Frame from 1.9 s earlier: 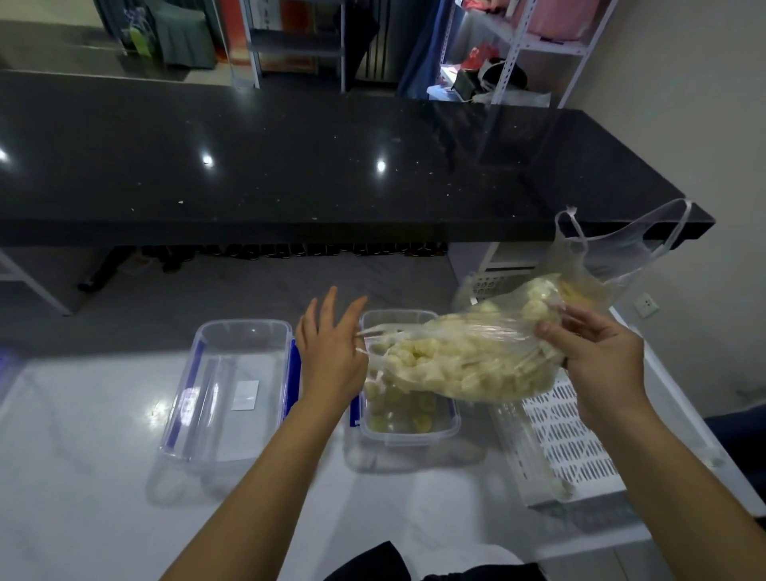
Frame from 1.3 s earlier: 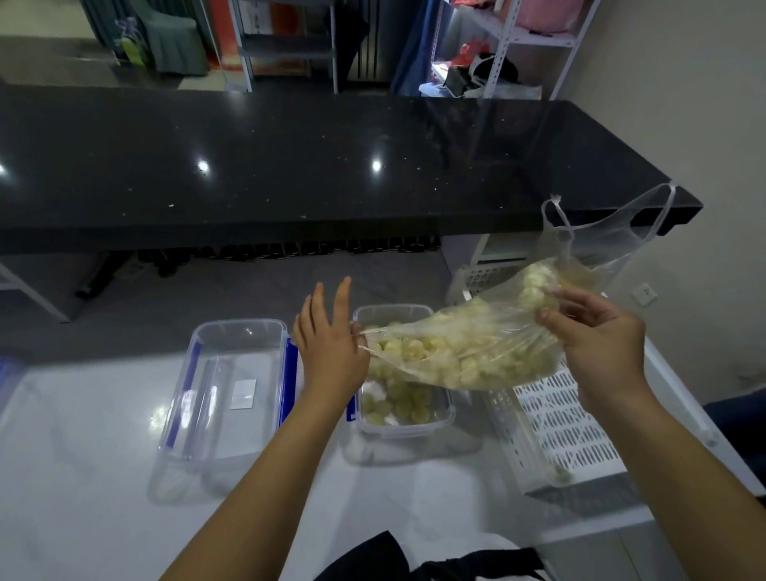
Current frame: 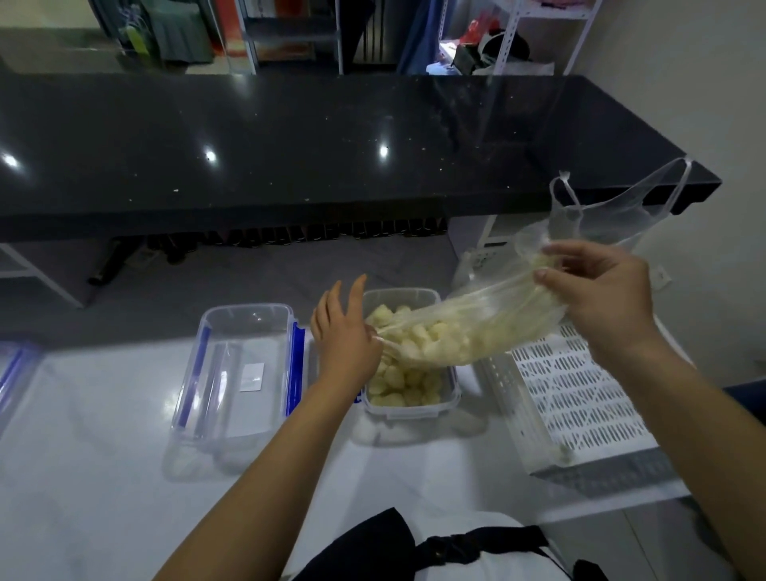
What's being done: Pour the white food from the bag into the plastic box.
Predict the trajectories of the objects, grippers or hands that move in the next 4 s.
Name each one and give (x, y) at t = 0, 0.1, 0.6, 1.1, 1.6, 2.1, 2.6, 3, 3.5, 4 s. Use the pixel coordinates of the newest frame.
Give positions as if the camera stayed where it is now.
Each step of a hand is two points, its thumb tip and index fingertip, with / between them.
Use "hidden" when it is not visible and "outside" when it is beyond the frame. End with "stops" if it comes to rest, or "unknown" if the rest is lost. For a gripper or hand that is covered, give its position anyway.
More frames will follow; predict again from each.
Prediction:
clear plastic bag for white food: (476, 316) (482, 302) (484, 305) (501, 284) (478, 303) (470, 305) (461, 321) (458, 328) (442, 381) (450, 381)
clear plastic box with blue clips: (407, 359) (407, 359) (407, 359) (407, 359) (407, 359) (407, 359) (407, 359) (400, 376) (418, 437) (418, 437)
left hand: (361, 326)/(359, 275) (360, 327)/(354, 278) (366, 330)/(360, 285) (370, 325)/(365, 284) (367, 343)/(362, 299) (385, 348)/(373, 310) (371, 290)/(384, 265) (354, 322)/(371, 306) (396, 385)/(389, 339) (414, 319)/(419, 316)
right hand: (534, 269)/(543, 243) (551, 256)/(562, 229) (542, 257)/(553, 229) (570, 233)/(585, 205) (532, 265)/(541, 241) (525, 253)/(530, 242) (516, 283)/(518, 268) (510, 285)/(510, 270) (466, 340)/(456, 330) (510, 387)/(500, 310)

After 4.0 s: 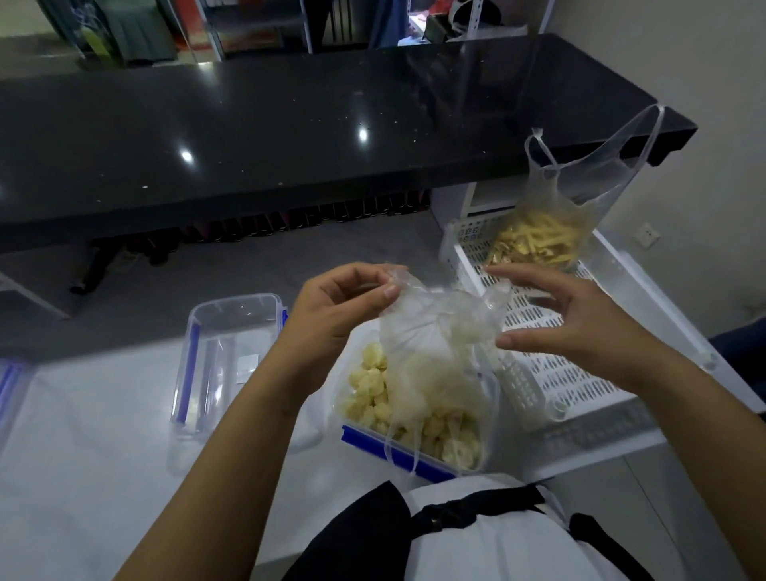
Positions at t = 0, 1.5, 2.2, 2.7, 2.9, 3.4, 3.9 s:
clear plastic bag for white food: (437, 347) (435, 313) (457, 314) (523, 300) (535, 328) (617, 344) (588, 338)
left hand: (395, 290)/(400, 287) (348, 238)/(354, 229) (381, 283)/(379, 254) (445, 257)/(431, 218) (455, 298)/(444, 256) (579, 339)/(551, 277) (589, 362)/(566, 332)
right hand: (495, 347)/(481, 274) (533, 306)/(513, 298) (584, 268)/(562, 263) (629, 257)/(667, 214) (622, 323)/(613, 309) (651, 324)/(671, 278) (602, 353)/(592, 316)

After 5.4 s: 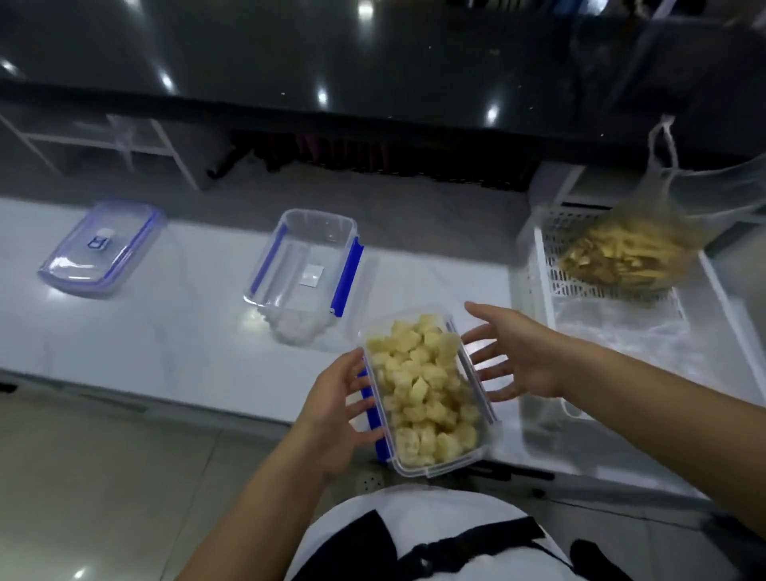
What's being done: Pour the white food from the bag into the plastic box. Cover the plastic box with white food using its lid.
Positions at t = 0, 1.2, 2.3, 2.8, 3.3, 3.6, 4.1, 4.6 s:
clear plastic box with blue clips: (421, 393) (415, 341) (433, 319) stops
clear lid with blue rim and label: (102, 244) (102, 244) (102, 244) (102, 244) (102, 244) (115, 232) (95, 218) (250, 252)
left hand: (366, 350)/(388, 361) (374, 278)/(383, 297) (419, 255)/(424, 261) (349, 284)/(321, 233) (121, 273)/(78, 239) (123, 259)/(81, 217) (115, 250)/(80, 197) (218, 292)/(210, 201)
right hand: (462, 308)/(457, 347) (453, 296)/(445, 317) (480, 281)/(480, 272) (383, 283)/(399, 236) (171, 298)/(186, 258) (149, 313)/(162, 277) (126, 283)/(146, 250) (254, 245)/(287, 225)

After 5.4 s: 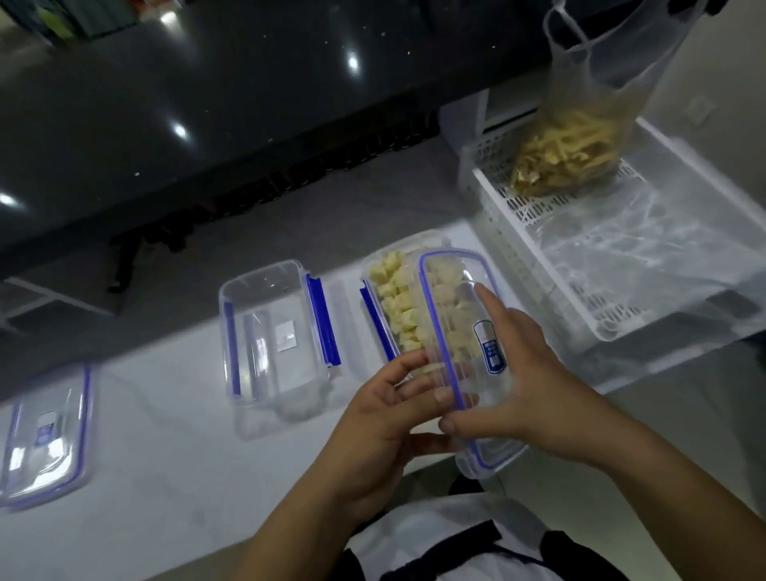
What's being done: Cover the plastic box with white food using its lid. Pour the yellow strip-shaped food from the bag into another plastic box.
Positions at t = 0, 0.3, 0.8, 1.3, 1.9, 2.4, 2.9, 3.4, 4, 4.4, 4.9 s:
clear plastic box with blue clips: (413, 305) (413, 305) (413, 305) (438, 367) (419, 388) (428, 390) (426, 391) (419, 377) (432, 292) (435, 278) (425, 276)
clear lid with blue rim and label: (473, 357) (438, 299) (422, 304) (420, 368) (409, 388) (426, 388) (425, 387) (421, 370) (432, 283) (432, 267) (441, 265)
left hand: (457, 388)/(454, 353) (371, 368)/(373, 351) (342, 386)/(343, 364) (386, 406)/(383, 369) (389, 403)/(354, 358) (389, 411)/(359, 352) (386, 422)/(358, 357) (412, 440)/(369, 345) (433, 359)/(424, 291) (434, 341)/(422, 275) (445, 235)/(430, 149)
right hand: (441, 435)/(479, 282) (406, 358)/(440, 249) (390, 361)/(415, 273) (376, 422)/(424, 330) (388, 455)/(405, 374) (444, 397)/(483, 335) (475, 402)/(478, 368) (461, 389)/(467, 333) (478, 339)/(452, 298) (475, 320)/(456, 279) (578, 177)/(584, 124)

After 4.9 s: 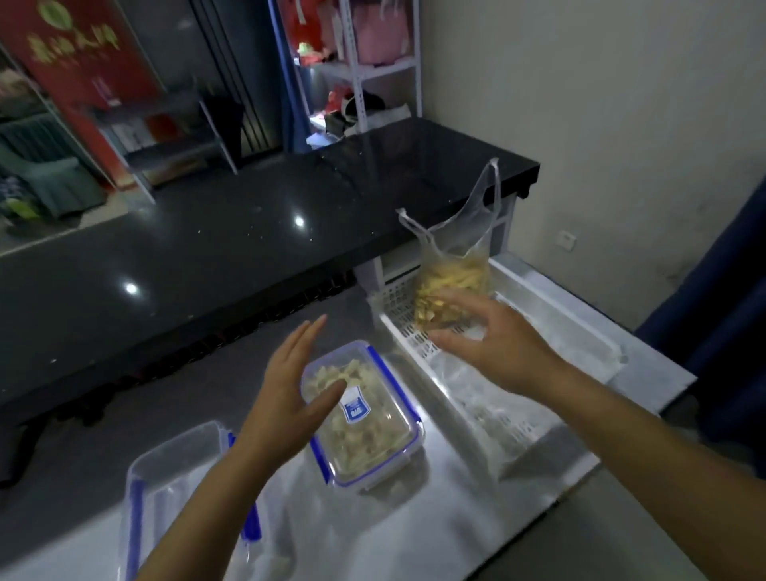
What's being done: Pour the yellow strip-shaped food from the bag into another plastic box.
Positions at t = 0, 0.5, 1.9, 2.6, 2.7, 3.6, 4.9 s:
plastic bag of yellow food strips: (452, 278) (455, 276) (362, 389) (223, 464) (226, 470) (283, 454) (297, 434)
left hand: (346, 378)/(322, 311) (415, 229)/(385, 164) (342, 194)/(219, 100) (152, 303)/outside (117, 296)/outside outside (118, 494)/(66, 450)
right hand: (431, 325)/(430, 286) (485, 189)/(488, 189) (320, 174)/(306, 231) (283, 486)/(308, 439) (284, 490)/(268, 469) (279, 474)/(271, 456) (258, 467)/(248, 430)

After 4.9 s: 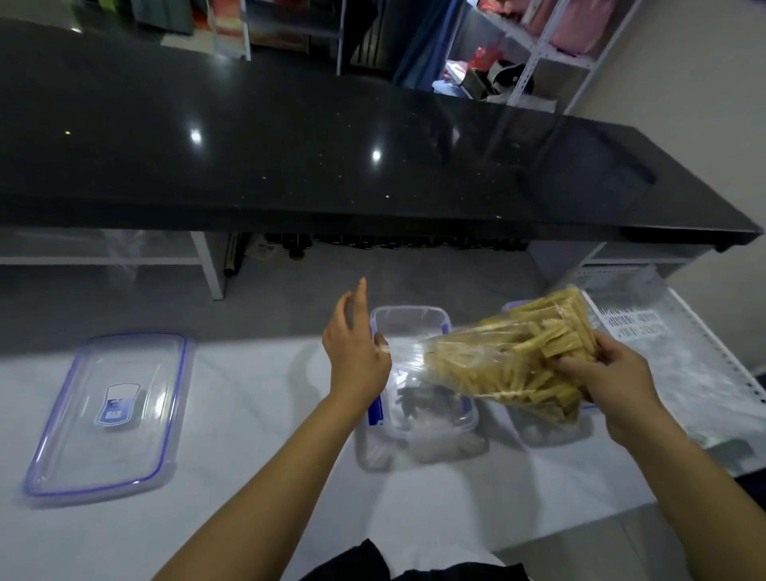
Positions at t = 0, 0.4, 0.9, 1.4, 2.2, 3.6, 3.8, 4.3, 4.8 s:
clear plastic box with blue clips: (419, 374) (419, 374) (419, 374) (419, 374) (419, 374) (419, 374) (423, 379) (424, 377) (417, 390)
plastic bag of yellow food strips: (515, 356) (508, 350) (504, 349) (515, 342) (523, 325) (471, 382) (474, 381) (457, 375) (448, 370)
left hand: (376, 335)/(360, 280) (368, 336)/(347, 294) (378, 346)/(360, 293) (379, 348)/(361, 292) (384, 338)/(373, 284) (440, 345)/(424, 300) (446, 355)/(447, 324) (398, 326)/(414, 299) (366, 342)/(364, 326)
right hand: (551, 368)/(556, 337) (543, 364)/(555, 328) (542, 359)/(552, 330) (551, 348)/(563, 316) (566, 317)/(577, 287) (508, 331)/(505, 323) (512, 333)/(509, 320) (498, 412)/(500, 386) (520, 387)/(506, 365)

